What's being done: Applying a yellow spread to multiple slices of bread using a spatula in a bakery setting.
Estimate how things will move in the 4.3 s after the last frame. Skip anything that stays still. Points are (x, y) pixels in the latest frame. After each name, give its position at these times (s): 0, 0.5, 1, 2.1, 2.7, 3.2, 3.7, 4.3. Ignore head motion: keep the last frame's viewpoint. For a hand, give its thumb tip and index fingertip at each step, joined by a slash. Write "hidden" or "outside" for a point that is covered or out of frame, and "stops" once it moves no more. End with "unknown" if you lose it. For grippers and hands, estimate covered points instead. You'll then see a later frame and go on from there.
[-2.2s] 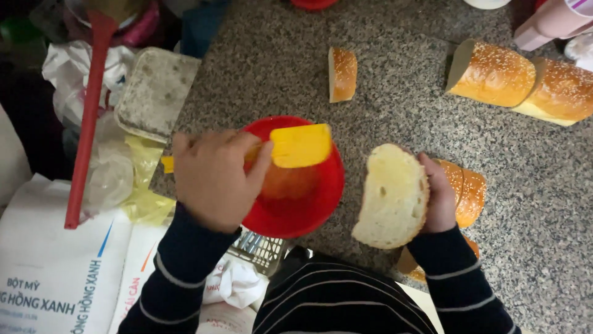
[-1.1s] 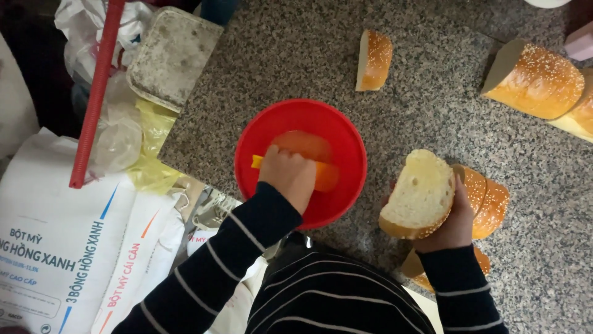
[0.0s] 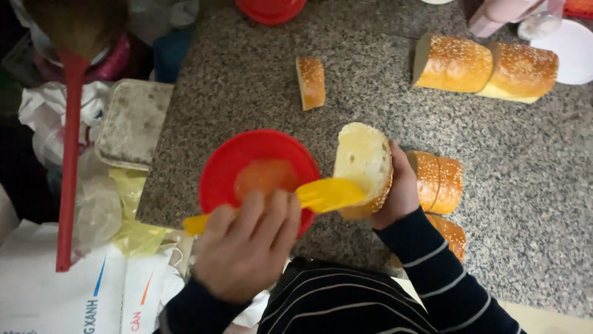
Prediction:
yellow spatula: (308, 198) (337, 170) (356, 213) (315, 202) (340, 230) (300, 220) (302, 215) (302, 210)
sesame bread slice: (363, 169) (357, 216) (366, 209) (387, 196) (411, 186) (517, 181) (463, 190) (467, 191)
left hand: (299, 221)/(292, 198) (330, 158)/(295, 165) (348, 209)/(324, 205) (310, 200)/(291, 204) (333, 227)/(317, 235) (291, 218)/(282, 219) (301, 211)/(289, 219) (301, 207)/(291, 210)
right hand: (390, 141)/(354, 138) (349, 173)/(325, 178) (373, 165)/(346, 181) (412, 154)/(374, 154) (446, 156)/(397, 146) (552, 159)/(531, 148) (480, 167)/(483, 167) (501, 155)/(501, 151)

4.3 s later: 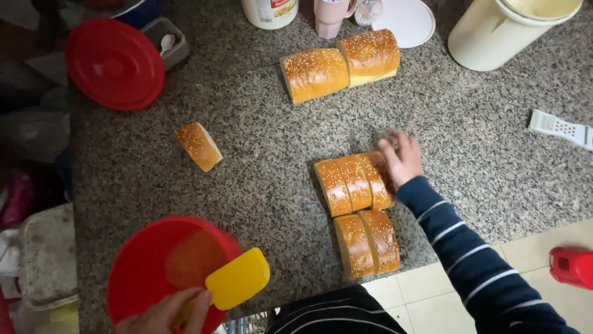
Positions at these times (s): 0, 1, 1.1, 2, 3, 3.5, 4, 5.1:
yellow spatula: (217, 289) (171, 275) (158, 277) outside (195, 266) (207, 269) (173, 289) (135, 299)
sesame bread slice: (295, 78) (265, 78) (265, 77) (243, 191) (264, 244) (269, 230) (260, 231) (255, 248)
left hand: (211, 288)/(209, 292) (168, 292)/(157, 274) (157, 291)/(140, 275) outside (194, 293)/(196, 291) (200, 299)/(209, 301) (153, 304)/(162, 294) (119, 305)/(119, 305)
right hand: (383, 140)/(387, 132) (247, 90)/(278, 63) (242, 94)/(274, 57) (238, 158)/(212, 172) (255, 212)/(245, 221) (265, 201)/(250, 207) (256, 198)/(240, 205) (251, 202)/(230, 213)

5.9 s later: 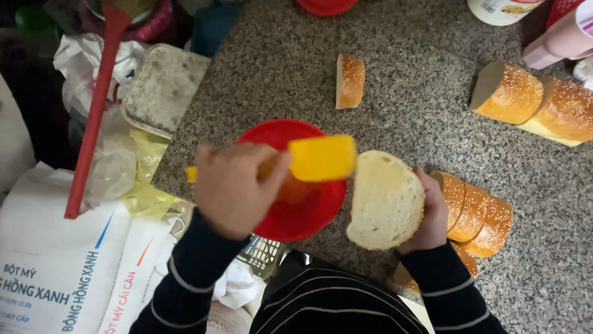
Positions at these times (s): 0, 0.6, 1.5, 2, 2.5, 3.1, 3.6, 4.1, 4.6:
yellow spatula: (298, 161) (299, 176) (298, 186) (313, 173) (333, 198) (403, 172) (362, 211) (359, 188) (334, 196)
sesame bread slice: (385, 200) (396, 201) (392, 194) (389, 176) (395, 185) (389, 224) (400, 202) (405, 206) (404, 196)
left hand: (294, 158)/(278, 161) (289, 192)/(287, 197) (287, 202)/(283, 194) (299, 172)/(289, 173) (328, 194)/(309, 194) (402, 162)/(368, 158) (363, 204)/(334, 204) (333, 179)/(339, 177) (319, 193)/(309, 197)
right hand: (420, 170)/(390, 166) (429, 179)/(401, 172) (437, 174)/(402, 167) (435, 156)/(390, 141) (438, 153)/(396, 148) (423, 163)/(389, 167) (426, 163)/(392, 170) (429, 167)/(385, 170) (442, 162)/(395, 160)

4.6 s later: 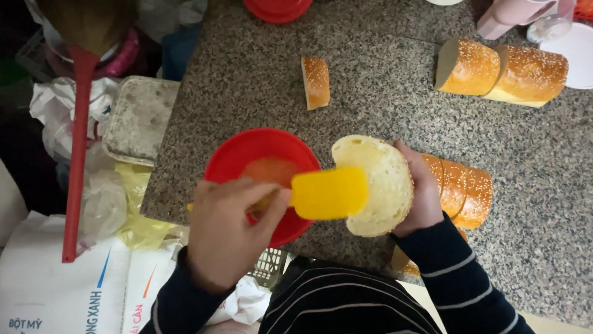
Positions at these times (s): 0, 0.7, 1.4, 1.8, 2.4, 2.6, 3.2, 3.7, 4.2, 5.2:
yellow spatula: (301, 196) (261, 186) (284, 184) (274, 188) (311, 187) (282, 189) (315, 174) (323, 182) (259, 180) (265, 187)
sesame bread slice: (375, 185) (385, 182) (380, 186) (373, 182) (364, 189) (376, 185) (370, 212) (374, 216) (371, 155) (353, 151)
left hand: (285, 196)/(279, 201) (252, 190)/(247, 192) (274, 208)/(280, 211) (253, 199)/(257, 192) (287, 206)/(290, 186) (262, 184)/(258, 188) (306, 166)/(286, 168) (312, 183)/(296, 181) (247, 182)/(238, 182) (256, 187)/(251, 187)
right hand: (403, 146)/(362, 151) (412, 152)/(381, 150) (399, 159)/(370, 160) (396, 150)/(364, 153) (386, 154)/(345, 159) (402, 153)/(358, 156) (391, 156)/(359, 162) (383, 166)/(366, 175) (384, 139)/(395, 126) (335, 169)/(374, 121)

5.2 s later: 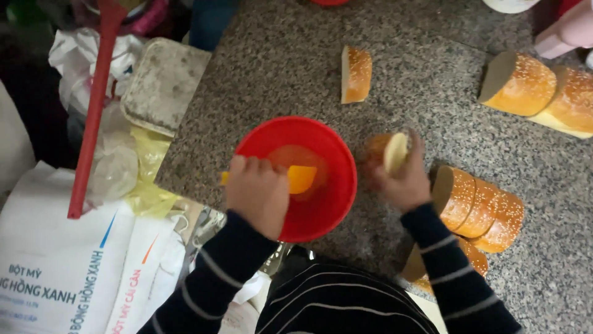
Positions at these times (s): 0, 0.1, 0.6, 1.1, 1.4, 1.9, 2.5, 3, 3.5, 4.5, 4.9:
yellow spatula: (292, 179) (304, 175) (259, 186) (303, 185) (304, 187) (301, 182) (356, 170) (322, 174) (349, 191) (290, 181) (263, 177)
sesame bread slice: (386, 155) (397, 165) (397, 192) (402, 194) (399, 197) (397, 197) (385, 195) (403, 202) (407, 208) (414, 202) (410, 201)
left hand: (283, 178)/(277, 177) (288, 186)/(286, 191) (291, 192)/(294, 202) (283, 196)/(284, 196) (287, 203)/(287, 207) (280, 183)/(285, 180) (336, 182)/(333, 170) (313, 170)/(304, 169) (340, 185)/(324, 196) (281, 177)/(272, 183) (294, 190)/(294, 198)
right hand: (365, 172)/(414, 128) (393, 163)/(425, 131) (429, 163)/(403, 159) (436, 166)/(399, 161) (435, 168)/(397, 163) (429, 168)/(396, 164) (424, 161)/(382, 155) (445, 167)/(400, 151) (438, 173)/(406, 166) (445, 171)/(406, 163) (440, 172)/(404, 165)

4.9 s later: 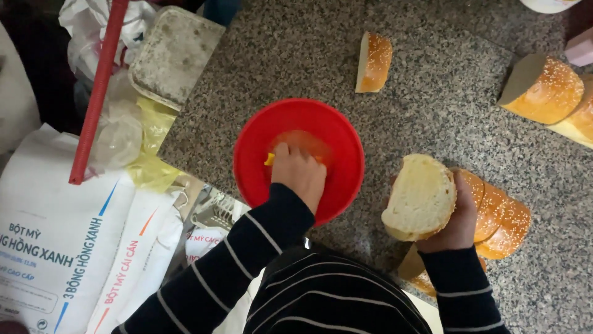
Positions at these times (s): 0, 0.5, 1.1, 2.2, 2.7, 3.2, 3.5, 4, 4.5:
yellow spatula: (271, 160) (314, 172) (316, 165) (429, 227) (406, 180) (375, 196) (382, 212) (381, 188) (367, 189)
sesame bread slice: (420, 198) (416, 193) (413, 182) (402, 219) (411, 221) (426, 204) (436, 206) (439, 208) (447, 211)
left hand: (301, 175)/(300, 183) (294, 184)/(295, 189) (292, 164)/(296, 159) (431, 221)/(409, 196) (394, 167)/(367, 172) (368, 192)/(342, 188) (377, 212)/(353, 200) (367, 182)/(349, 176) (362, 187)/(336, 183)
right hand: (456, 171)/(417, 161) (453, 171)/(417, 159) (461, 163)/(417, 150) (405, 209)/(407, 170) (446, 178)/(389, 170) (467, 167)/(409, 160) (482, 175)/(423, 160) (483, 176)/(439, 162) (497, 187)/(451, 168)

